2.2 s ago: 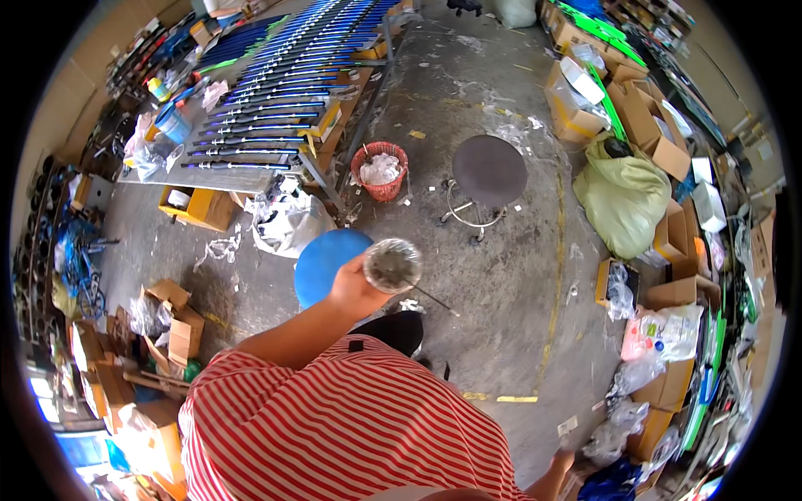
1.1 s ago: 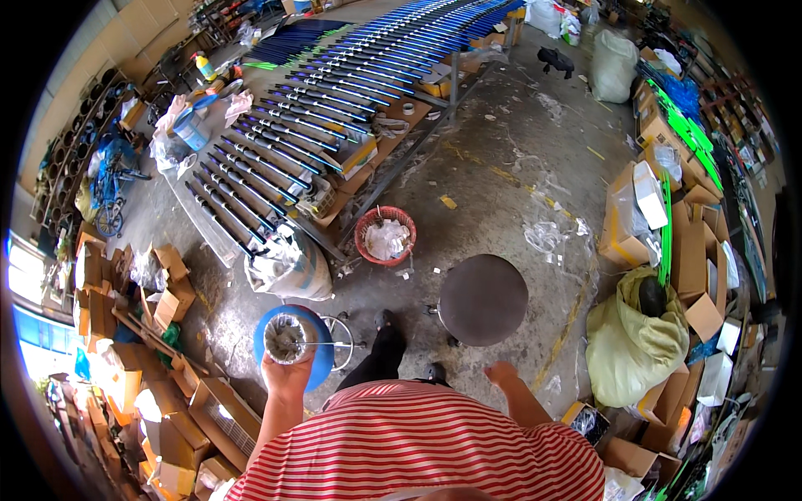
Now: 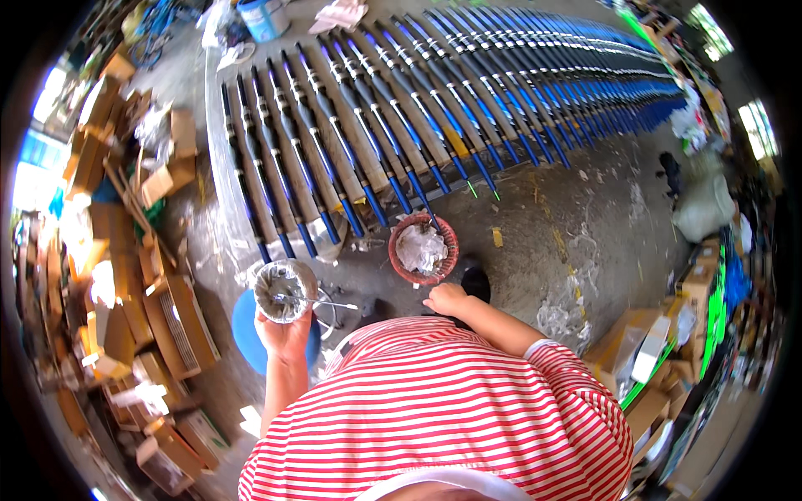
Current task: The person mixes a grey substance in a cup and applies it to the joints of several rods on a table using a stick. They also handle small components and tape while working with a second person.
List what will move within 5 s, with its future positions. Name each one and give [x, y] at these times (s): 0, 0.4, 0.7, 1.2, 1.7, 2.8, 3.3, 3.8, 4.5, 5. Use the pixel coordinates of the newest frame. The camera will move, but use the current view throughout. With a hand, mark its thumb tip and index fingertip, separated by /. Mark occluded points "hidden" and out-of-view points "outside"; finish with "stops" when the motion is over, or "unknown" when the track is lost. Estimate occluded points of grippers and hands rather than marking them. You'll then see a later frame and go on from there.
plastic-lined mixing cup: [283, 292] [383, 316] [385, 313] [382, 302] [381, 282] [412, 282] [407, 284] [407, 295] [428, 288] [420, 290]
thin metal stirring stick: [323, 302] [419, 329] [414, 321] [414, 312] [403, 290] [416, 292] [422, 293] [428, 309] [451, 306] [456, 306]
dark brown rolling stool: [468, 361] [465, 353] [456, 368] [447, 362] [437, 303] stops
left hand: [263, 294]/[272, 273] [362, 312]/[374, 297] [368, 308]/[380, 297] [366, 294]/[379, 290] [367, 281]/[377, 269] [394, 283]/[402, 269] [383, 286]/[394, 274] [382, 296]/[394, 284] [403, 287]/[416, 275] [399, 289]/[412, 279]
right hand: [425, 305]/[436, 303] [468, 347]/[466, 334] [468, 381]/[454, 363] [457, 360]/[450, 348] [425, 306]/[419, 297] [457, 294]/[455, 287] [441, 294]/[437, 289] [431, 312]/[437, 311] [452, 308]/[460, 310] [449, 308]/[458, 308]

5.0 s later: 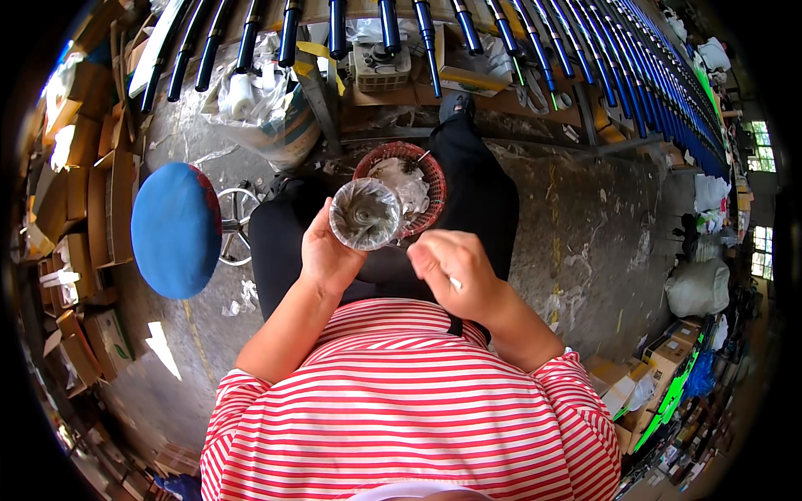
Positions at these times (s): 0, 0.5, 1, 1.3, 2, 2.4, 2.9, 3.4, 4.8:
plastic-lined mixing cup: [367, 214] [371, 220] [370, 225] [371, 224] [380, 214] [372, 210] [381, 216] [384, 222] [368, 217]
thin metal stirring stick: [420, 254] [389, 263] [390, 258] [403, 256] [398, 262] [419, 243] [403, 259] [411, 262] [399, 253]
right hand: [405, 253]/[422, 262] [390, 270]/[406, 276] [385, 269]/[399, 269] [394, 255]/[406, 264] [404, 269]/[414, 270] [420, 254]/[427, 260] [411, 272]/[416, 270] [404, 275]/[412, 274] [395, 269]/[401, 270]

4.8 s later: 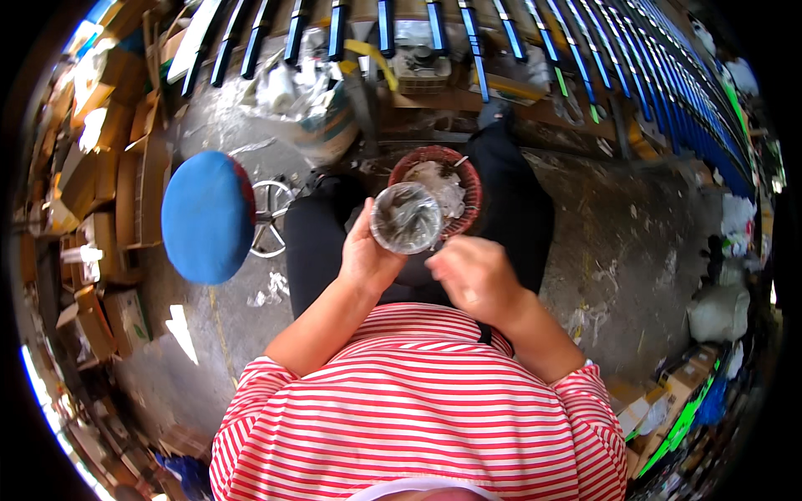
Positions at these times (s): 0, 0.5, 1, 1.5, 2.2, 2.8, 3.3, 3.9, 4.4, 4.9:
plastic-lined mixing cup: [406, 218] [368, 204] [374, 191] [382, 197] [384, 208] [423, 222] [430, 225] [429, 226] [431, 229] [418, 223]
thin metal stirring stick: [436, 254] [395, 254] [396, 242] [398, 252] [417, 262] [452, 263] [461, 262] [450, 273] [457, 269] [460, 261]
left hand: [366, 199]/[395, 192] [344, 198]/[363, 181] [350, 183]/[369, 168] [358, 188]/[379, 174] [355, 196]/[378, 183] [385, 202]/[416, 195] [390, 201]/[424, 197] [388, 199]/[419, 194] [388, 203]/[421, 198] [377, 204]/[408, 198]
right hand: [432, 270]/[437, 271] [526, 212]/[538, 200] [549, 216]/[538, 222] [517, 269]/[508, 272] [538, 242]/[540, 241] [444, 270]/[450, 252] [459, 270]/[465, 276] [450, 291]/[457, 290] [450, 279]/[458, 281] [447, 283]/[457, 282]

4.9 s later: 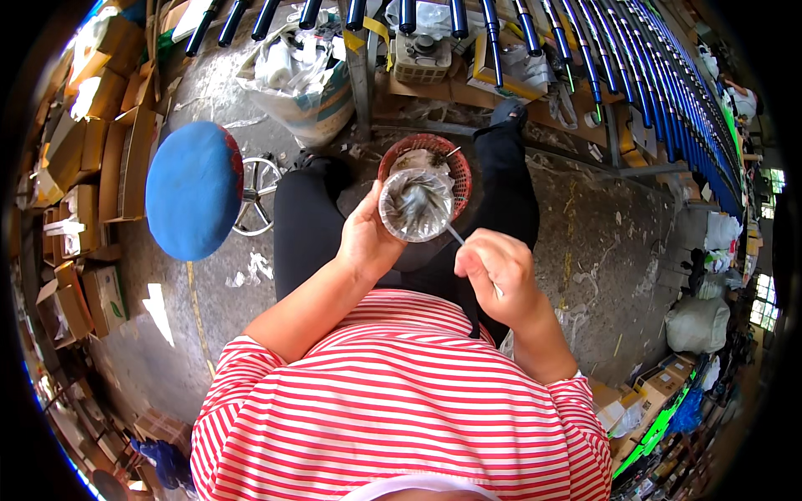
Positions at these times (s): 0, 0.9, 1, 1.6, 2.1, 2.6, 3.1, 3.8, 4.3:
plastic-lined mixing cup: [416, 204] [413, 201] [413, 201] [418, 201] [422, 205] [415, 200] [432, 205] [418, 201] [434, 211]
thin metal stirring stick: [461, 242] [454, 239] [444, 252] [443, 250] [456, 239] [456, 239] [445, 247] [452, 247] [449, 253]

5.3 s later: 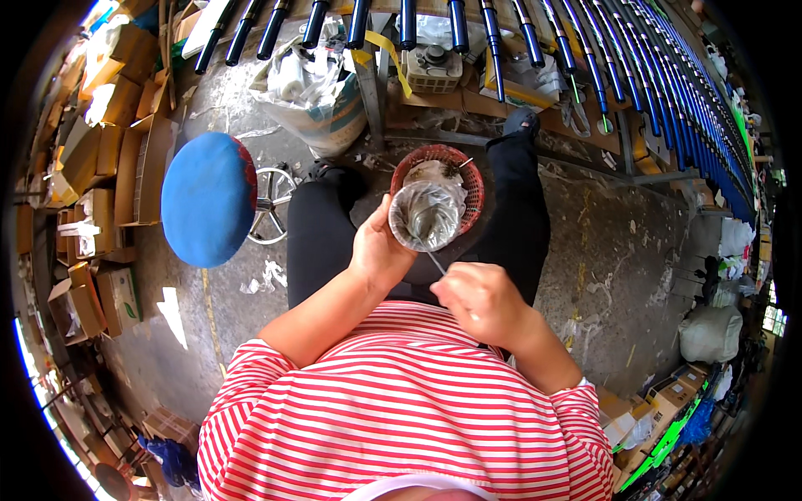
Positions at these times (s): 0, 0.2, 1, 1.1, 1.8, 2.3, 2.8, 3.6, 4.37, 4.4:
thin metal stirring stick: [441, 268] [449, 261] [465, 249] [452, 252] [431, 261] [435, 255] [454, 252] [427, 267] [486, 245] [486, 244]
right hand: [444, 281]/[454, 287] [442, 271]/[448, 275] [455, 260]/[466, 268] [439, 265]/[450, 269] [434, 279]/[441, 278] [425, 280]/[438, 280] [446, 265]/[463, 274] [430, 282]/[447, 288] [488, 253]/[494, 237] [489, 254]/[495, 239]

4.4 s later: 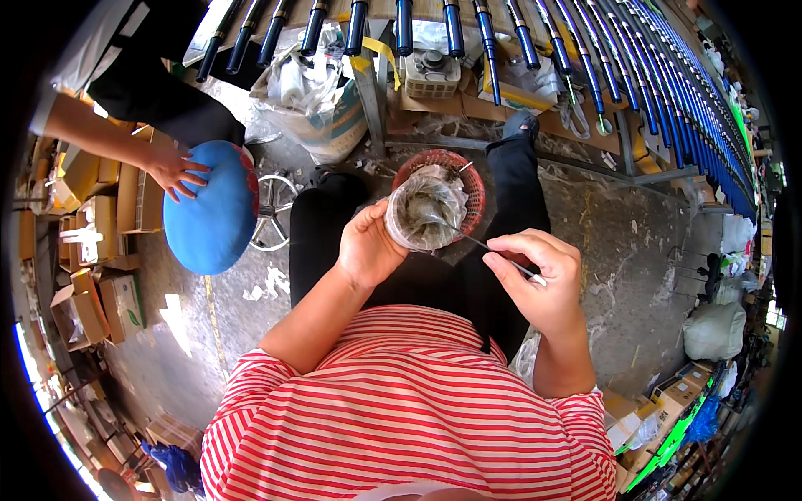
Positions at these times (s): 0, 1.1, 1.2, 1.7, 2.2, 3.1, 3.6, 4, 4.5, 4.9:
plastic-lined mixing cup: [425, 213] [426, 231] [433, 236] [420, 232] [422, 227] [413, 220] [422, 225] [417, 228] [426, 232] [430, 231]
thin metal stirring stick: [486, 247] [465, 259] [467, 269] [463, 273] [440, 282] [451, 259] [431, 265] [424, 280] [449, 259] [432, 279]
left hand: [383, 201]/[413, 188] [392, 194]/[425, 197] [395, 196]/[429, 199] [392, 194]/[418, 199] [385, 192]/[413, 196] [372, 192]/[403, 192] [383, 195]/[410, 194] [383, 197]/[410, 198] [392, 203]/[417, 201] [394, 200]/[420, 199]
right hand: [490, 256]/[495, 241] [459, 266]/[460, 263] [450, 273]/[457, 281] [448, 278]/[462, 286] [436, 288]/[451, 292] [446, 269]/[461, 282] [424, 274]/[436, 277] [424, 289]/[434, 290] [436, 270]/[445, 275] [434, 289]/[442, 291]

